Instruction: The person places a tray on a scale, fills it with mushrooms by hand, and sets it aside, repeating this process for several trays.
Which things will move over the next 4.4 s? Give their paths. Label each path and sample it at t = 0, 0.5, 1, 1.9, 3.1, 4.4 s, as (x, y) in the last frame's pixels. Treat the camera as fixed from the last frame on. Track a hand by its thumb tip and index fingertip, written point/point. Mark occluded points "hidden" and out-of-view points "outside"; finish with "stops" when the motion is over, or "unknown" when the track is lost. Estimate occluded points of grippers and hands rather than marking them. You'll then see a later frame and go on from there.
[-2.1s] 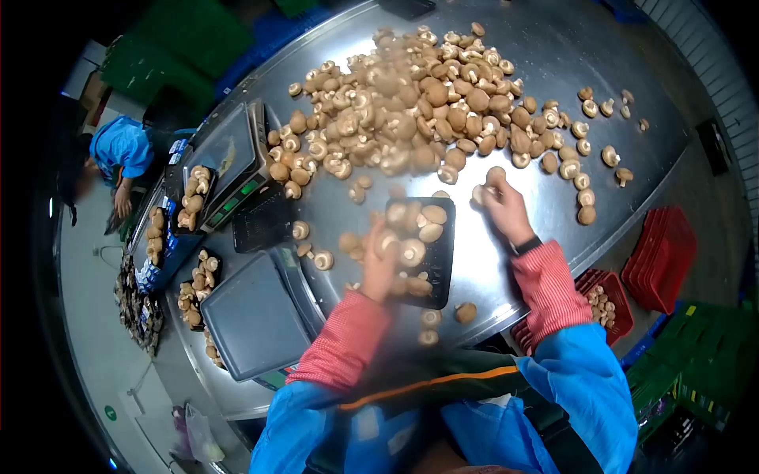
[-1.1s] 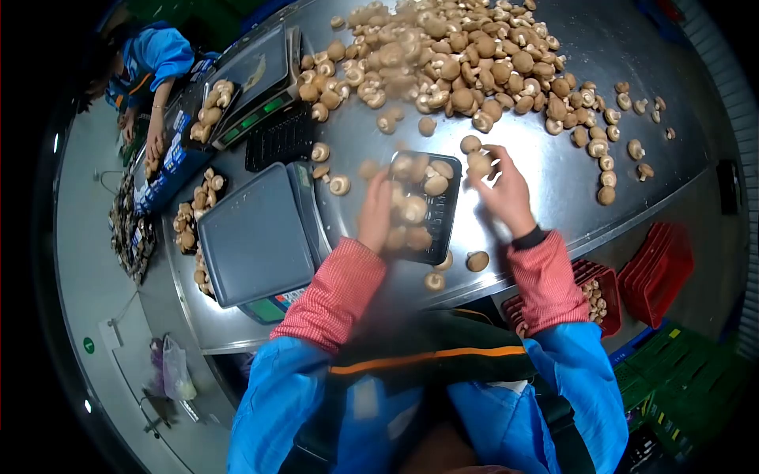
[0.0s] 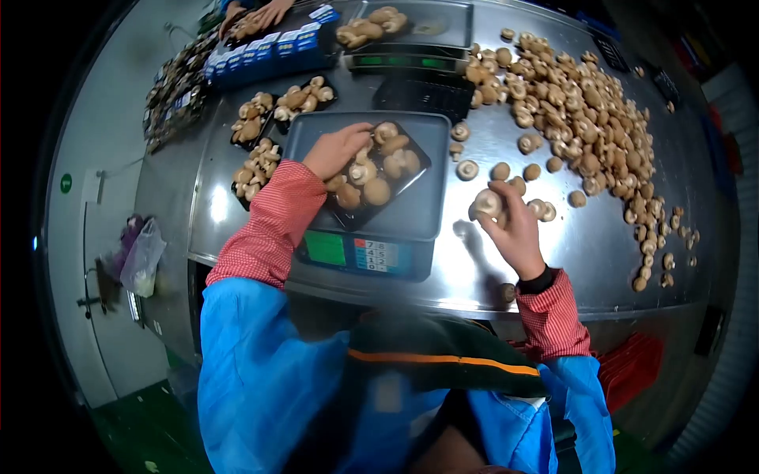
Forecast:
black plastic tray: (372, 175) (352, 175) (360, 173) (356, 167) (295, 53) (296, 28)
black plastic tray: (425, 95) (425, 95) (425, 95) (425, 95) (422, 96) (527, 233)
handful of mushrooms: (489, 206) (332, 152) (330, 146) (330, 146) hidden hidden
left hand: (364, 136)/(368, 125) (323, 139)/(342, 133) (290, 184)/(294, 181) (327, 206)/(315, 194) (270, 89)/(267, 81) (515, 200)/(515, 185)
right hand: (480, 215)/(491, 187) (350, 173)/(350, 143) (428, 159)/(432, 142) (390, 154)/(387, 141) (431, 119)/(435, 114) (543, 225)/(554, 204)

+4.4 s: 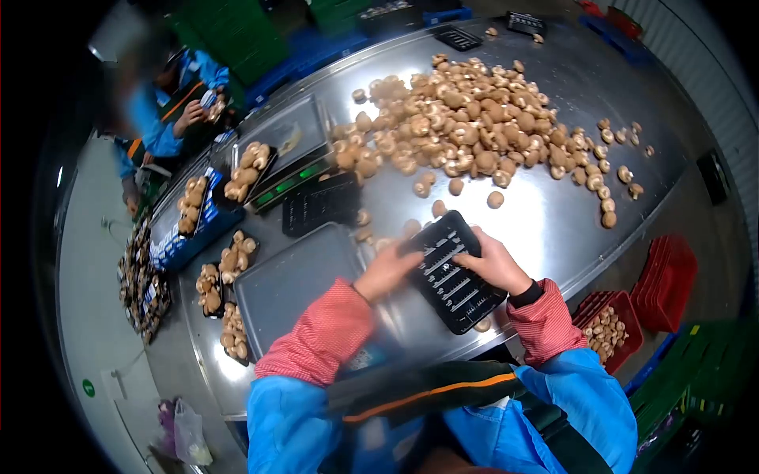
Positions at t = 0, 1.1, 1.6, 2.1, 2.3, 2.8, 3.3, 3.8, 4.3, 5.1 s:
black plastic tray: (454, 271) (507, 184) (523, 207) (467, 245) (394, 257) (317, 288) (300, 294) (297, 296) (297, 296) (282, 293)
brown mushroom with white stem: hidden (481, 321) (481, 321) (481, 321) (481, 321) (457, 287) hidden hidden hidden hidden
brown mushroom with white stem: hidden hidden hidden hidden (387, 299) (359, 313) (334, 325) (334, 325) (334, 324) hidden
left hand: (420, 256)/(419, 239) (490, 193)/(460, 152) (531, 235)/(519, 185) (448, 222)/(440, 213) (369, 236)/(369, 225) (308, 277)/(299, 255) (272, 332)/(260, 311) (255, 347)/(260, 338) (294, 343)/(286, 339) (277, 326)/(273, 318)
right hand: (455, 261)/(459, 233) (522, 167)/(524, 157) (544, 198)/(530, 195) (514, 225)/(493, 229) (481, 304)/(488, 279) (442, 295)/(453, 286) (293, 306)/(284, 284) (333, 326)/(330, 318) (322, 334)/(312, 326) (337, 234)/(340, 232)

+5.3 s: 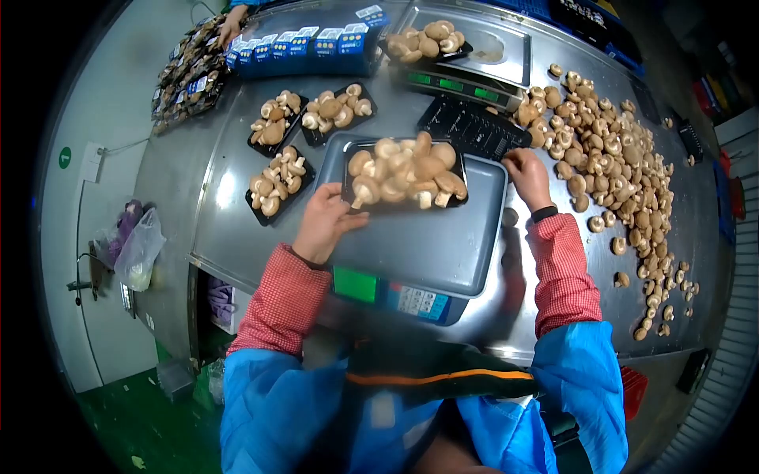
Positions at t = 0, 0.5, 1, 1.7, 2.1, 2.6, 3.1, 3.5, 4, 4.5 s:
black plastic tray: (404, 174) (331, 43) (338, 22) (338, 22) (338, 22) hidden hidden hidden hidden hidden
black plastic tray: (474, 127) (472, 128) (493, 122) (563, 295) (654, 343) (650, 323) (637, 286) (632, 295) (598, 294) (580, 307)
round brown mushroom: hidden hidden hidden hidden hidden hidden hidden hidden (621, 264) (606, 278)
left hand: (349, 202)/(350, 188) (301, 75)/(304, 67) (365, 84)/(374, 89) (564, 272)/(568, 249) (600, 292)/(602, 269) (626, 295)/(643, 257) (641, 293)/(653, 255) (628, 314)/(655, 280) (614, 278)/(599, 258) (594, 290)/(586, 272)
right hand: (506, 162)/(509, 159) (490, 162)/(497, 161) (516, 143)/(521, 141) (585, 297)/(601, 276) (668, 351)/(670, 349) (665, 321)/(667, 321) (653, 280)/(650, 276) (644, 295)/(638, 285) (622, 301)/(612, 288) (572, 341)/(592, 329)

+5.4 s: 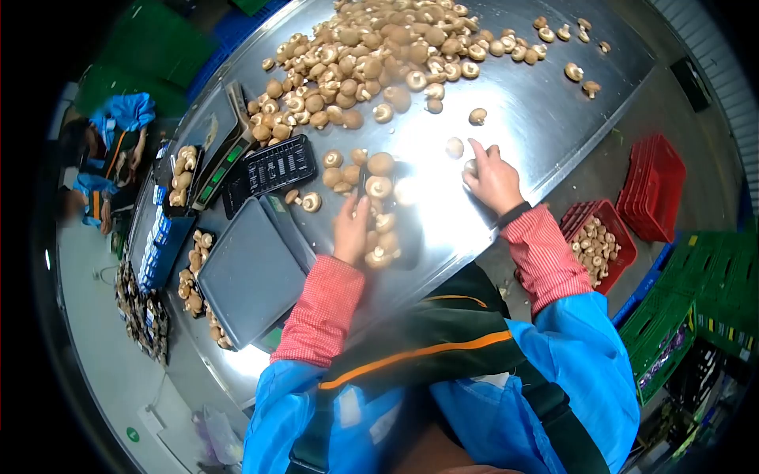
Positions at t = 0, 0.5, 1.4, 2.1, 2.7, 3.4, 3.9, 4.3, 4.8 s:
black plastic tray: (389, 217) (386, 208) (246, 271) (246, 274) (243, 271) (241, 274) (178, 241) (157, 221) (153, 220)
black plastic tray: (280, 166) (280, 166) (280, 166) (280, 166) (280, 166) (264, 164) (296, 150) stops
pale mushroom: (472, 169) (385, 176) hidden hidden hidden hidden hidden hidden hidden
round brown mushroom: hidden hidden (351, 159) (277, 200) hidden hidden hidden hidden hidden
round brown mushroom: (381, 164) (365, 162) (243, 226) (246, 224) (253, 227) (245, 259) hidden hidden hidden
left hand: (366, 199)/(362, 194) (354, 197)/(355, 194) (226, 254)/(227, 247) (241, 317)/(242, 320) (247, 311)/(244, 312) (239, 312)/(233, 304) (186, 278)/(182, 274) (162, 243)/(162, 245) (181, 245)/(183, 238)
right hand: (469, 174)/(473, 144) (379, 213)/(373, 173) (346, 157)/(353, 150) (278, 201)/(281, 192) (251, 241)/(236, 224) (237, 208)/(234, 195) (287, 183)/(285, 182) (290, 181)/(285, 179) (282, 178)/(280, 175)

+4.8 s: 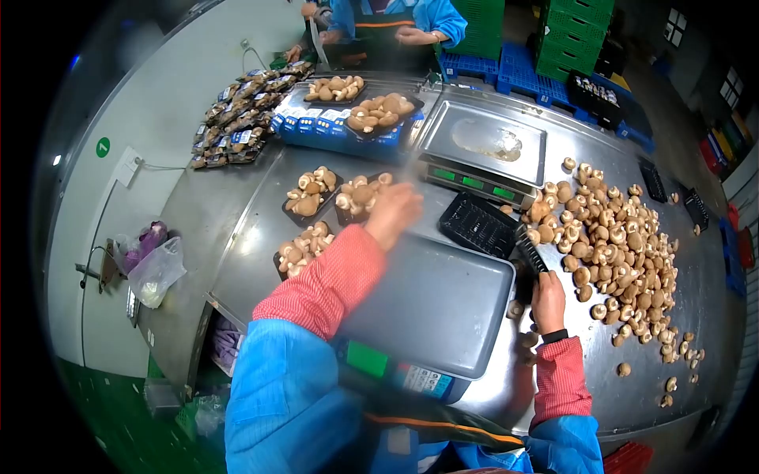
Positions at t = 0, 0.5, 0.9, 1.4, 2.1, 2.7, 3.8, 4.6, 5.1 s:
black plastic tray: (530, 252) (537, 244) (535, 266) (551, 308) (548, 333) (578, 374) (632, 333) (634, 364) (608, 363)
left hand: (408, 191)/(410, 185) (429, 256)/(434, 246) (523, 326)/(517, 286) (562, 368)/(557, 305) (558, 383)/(551, 327) (572, 366)/(572, 352) (615, 328)/(626, 276) (630, 385)/(650, 343) (623, 344)/(614, 326)
right hand: (537, 283)/(542, 281) (538, 276)/(550, 281) (551, 289)/(551, 291) (566, 344)/(558, 337) (563, 362)/(559, 355) (600, 403)/(631, 388) (650, 332)/(654, 326) (645, 370)/(640, 360) (630, 372)/(622, 357)

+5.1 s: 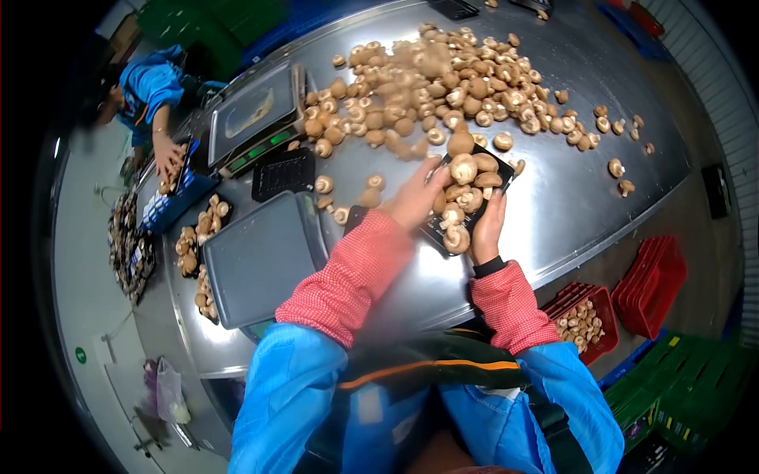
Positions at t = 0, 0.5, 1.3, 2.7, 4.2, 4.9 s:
black plastic tray: (465, 199) (293, 240) (252, 268) (213, 229) (173, 168) (173, 168)
black plastic tray: (359, 222) (359, 222) (359, 222) (358, 245) (411, 279) (556, 192)
round brown mushroom: hidden (349, 205) (321, 197) hidden hidden hidden
left hand: (445, 171)/(436, 160) (267, 215)/(275, 206) (202, 258)/(212, 246) (208, 265)/(208, 259) (366, 266)/(379, 237) (387, 250)/(385, 189)
right hand: (498, 191)/(486, 180) (337, 243)/(343, 245) (318, 203)/(323, 189) (346, 294)/(345, 270) (415, 281)/(438, 241) (575, 179)/(579, 176)

